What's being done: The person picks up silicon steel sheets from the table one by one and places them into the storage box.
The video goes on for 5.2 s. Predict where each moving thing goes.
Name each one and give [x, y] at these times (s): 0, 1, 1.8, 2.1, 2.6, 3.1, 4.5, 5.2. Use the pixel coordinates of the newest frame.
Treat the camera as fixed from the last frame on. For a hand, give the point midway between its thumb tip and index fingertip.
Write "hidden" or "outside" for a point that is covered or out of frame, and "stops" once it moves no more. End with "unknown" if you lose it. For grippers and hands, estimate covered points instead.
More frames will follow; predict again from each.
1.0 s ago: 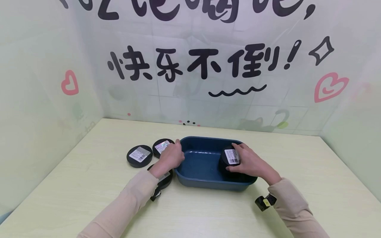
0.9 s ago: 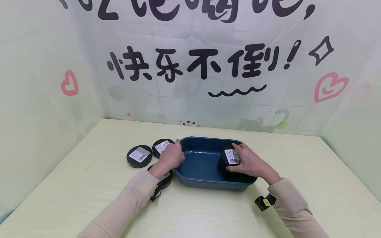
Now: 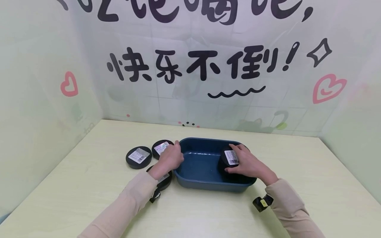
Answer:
left hand: [174, 147] [174, 147] [174, 147] [174, 147] [175, 145] [171, 142] [159, 177] [158, 177]
right hand: [222, 157] [236, 155] [245, 161] [245, 162] [245, 157] [245, 158] [244, 159] [243, 162]

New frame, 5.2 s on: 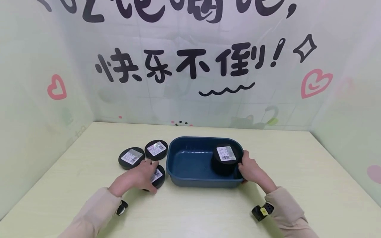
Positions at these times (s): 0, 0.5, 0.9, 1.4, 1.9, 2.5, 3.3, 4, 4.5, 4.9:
black disc with white label: [152, 177] [151, 172] [151, 160] [163, 148] [178, 148] [188, 151] [187, 158] stops
left hand: [151, 177] [150, 173] [151, 159] [163, 147] [178, 147] [187, 151] [187, 159] [186, 163] stops

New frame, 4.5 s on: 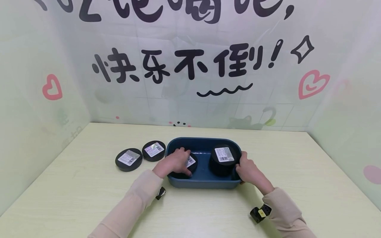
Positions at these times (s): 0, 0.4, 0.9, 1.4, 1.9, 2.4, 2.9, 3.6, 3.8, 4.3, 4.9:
left hand: [185, 164] [187, 164] [186, 163] [187, 162] [182, 154] [163, 142] [146, 146] [135, 153] [133, 155] [131, 158] [130, 158]

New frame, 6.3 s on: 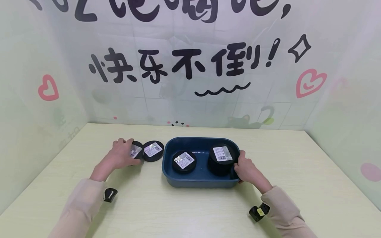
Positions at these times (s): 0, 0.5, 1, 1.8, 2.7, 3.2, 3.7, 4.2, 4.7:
black disc with white label: [131, 152] [140, 149] [151, 146] [170, 146] [184, 153] [185, 156] stops
left hand: [132, 152] [139, 146] [149, 144] [170, 145] [183, 152] [184, 156] [184, 156] stops

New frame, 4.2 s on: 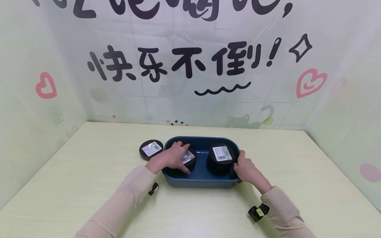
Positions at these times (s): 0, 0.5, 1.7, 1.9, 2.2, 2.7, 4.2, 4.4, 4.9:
left hand: [185, 158] [185, 158] [186, 153] [182, 145] [169, 136] [155, 142] [150, 153] [149, 155] [149, 156]

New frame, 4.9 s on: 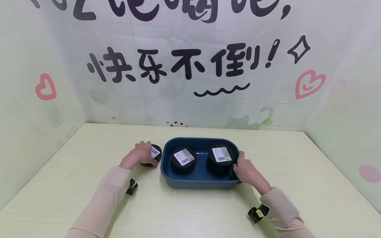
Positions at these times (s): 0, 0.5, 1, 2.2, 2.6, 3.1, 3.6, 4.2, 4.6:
black disc with white label: [151, 154] [149, 150] [152, 141] [176, 142] [181, 146] [185, 151] stops
left hand: [148, 157] [146, 152] [149, 142] [172, 142] [178, 145] [183, 151] [184, 155] stops

